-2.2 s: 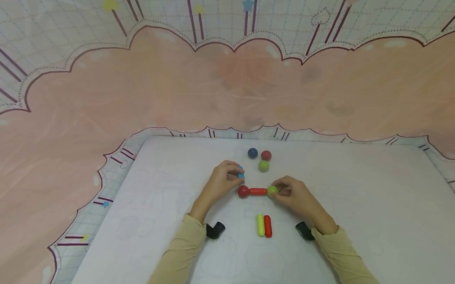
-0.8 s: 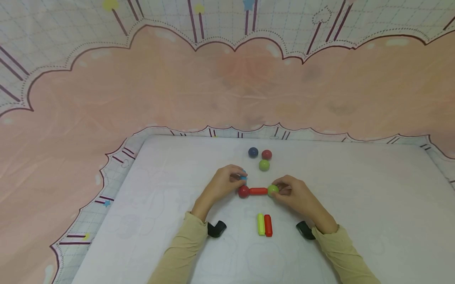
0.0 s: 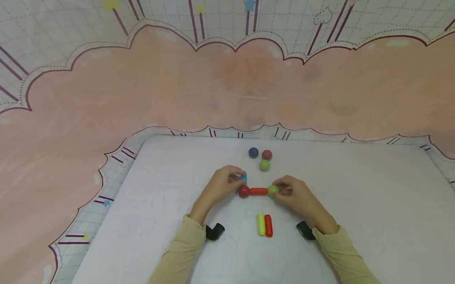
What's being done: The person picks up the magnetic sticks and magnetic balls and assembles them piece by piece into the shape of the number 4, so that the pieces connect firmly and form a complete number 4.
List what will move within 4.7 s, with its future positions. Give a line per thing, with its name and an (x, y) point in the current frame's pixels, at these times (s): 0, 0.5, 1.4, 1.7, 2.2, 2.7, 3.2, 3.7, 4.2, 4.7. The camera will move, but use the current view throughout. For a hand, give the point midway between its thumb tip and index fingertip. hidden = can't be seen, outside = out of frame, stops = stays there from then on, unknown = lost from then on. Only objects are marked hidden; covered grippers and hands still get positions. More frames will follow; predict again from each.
yellow-green magnetic stick: (262, 225) (262, 225) (262, 225) (262, 225) (261, 224) (261, 224) (261, 225) (261, 221) (261, 217) (261, 208)
left hand: (240, 178) (241, 182) (255, 210) (257, 217) (260, 225) stops

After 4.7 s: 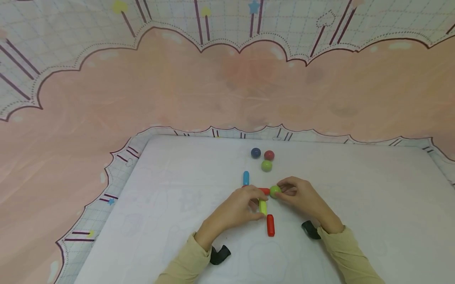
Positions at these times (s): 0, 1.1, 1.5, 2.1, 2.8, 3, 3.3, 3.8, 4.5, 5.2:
yellow-green magnetic stick: (263, 207) (267, 192) (269, 187) (272, 182) (273, 180) stops
left hand: (261, 209) (264, 192) (266, 187) (269, 182) (271, 180) stops

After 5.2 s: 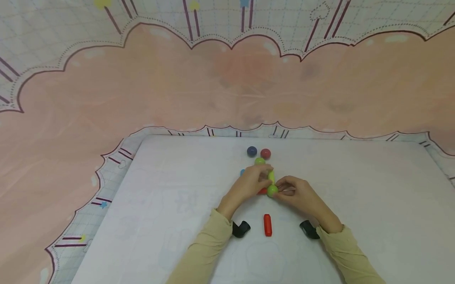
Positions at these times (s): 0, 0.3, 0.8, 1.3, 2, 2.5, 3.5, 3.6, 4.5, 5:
red magnetic stick: (268, 225) (268, 225) (268, 225) (268, 225) (268, 225) (268, 225) (268, 223) (269, 221) (270, 209) (272, 207)
left hand: (268, 175) (265, 176) (264, 189) (264, 203) (267, 222) (264, 227) (265, 225) (265, 223) (267, 210) (268, 208)

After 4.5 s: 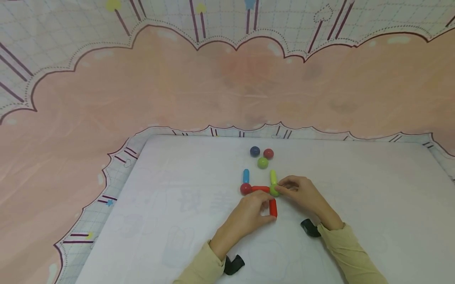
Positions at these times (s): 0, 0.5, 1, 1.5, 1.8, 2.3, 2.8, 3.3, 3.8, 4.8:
left hand: (270, 209) (271, 207) (272, 207) (273, 208) (273, 207) (273, 206) (273, 206) (273, 207) (271, 206) (248, 193)

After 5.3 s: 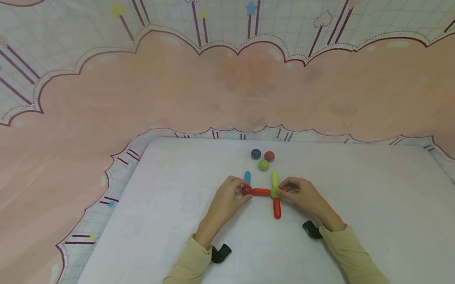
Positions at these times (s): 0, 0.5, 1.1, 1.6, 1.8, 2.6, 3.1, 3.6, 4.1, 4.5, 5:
green magnetic ball: (264, 165) (264, 165) (264, 165) (264, 165) (264, 165) (262, 165) (259, 167) (257, 166) (254, 166) (250, 166) (249, 167)
right hand: (272, 191) (272, 190) (271, 178) (266, 170) (263, 168) (256, 166) (254, 166) (252, 166) (249, 165) (245, 165) (244, 165)

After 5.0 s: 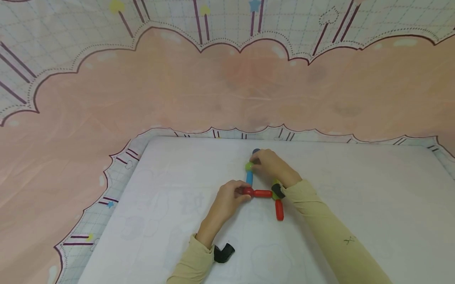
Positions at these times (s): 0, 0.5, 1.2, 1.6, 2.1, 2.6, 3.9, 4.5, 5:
red magnetic ball: (271, 156) (271, 156) (271, 156) (271, 156) (271, 156) (271, 158) (274, 165) stops
right hand: (246, 165) (244, 166) (249, 159) (257, 156) (262, 157) (263, 158) (267, 165) stops

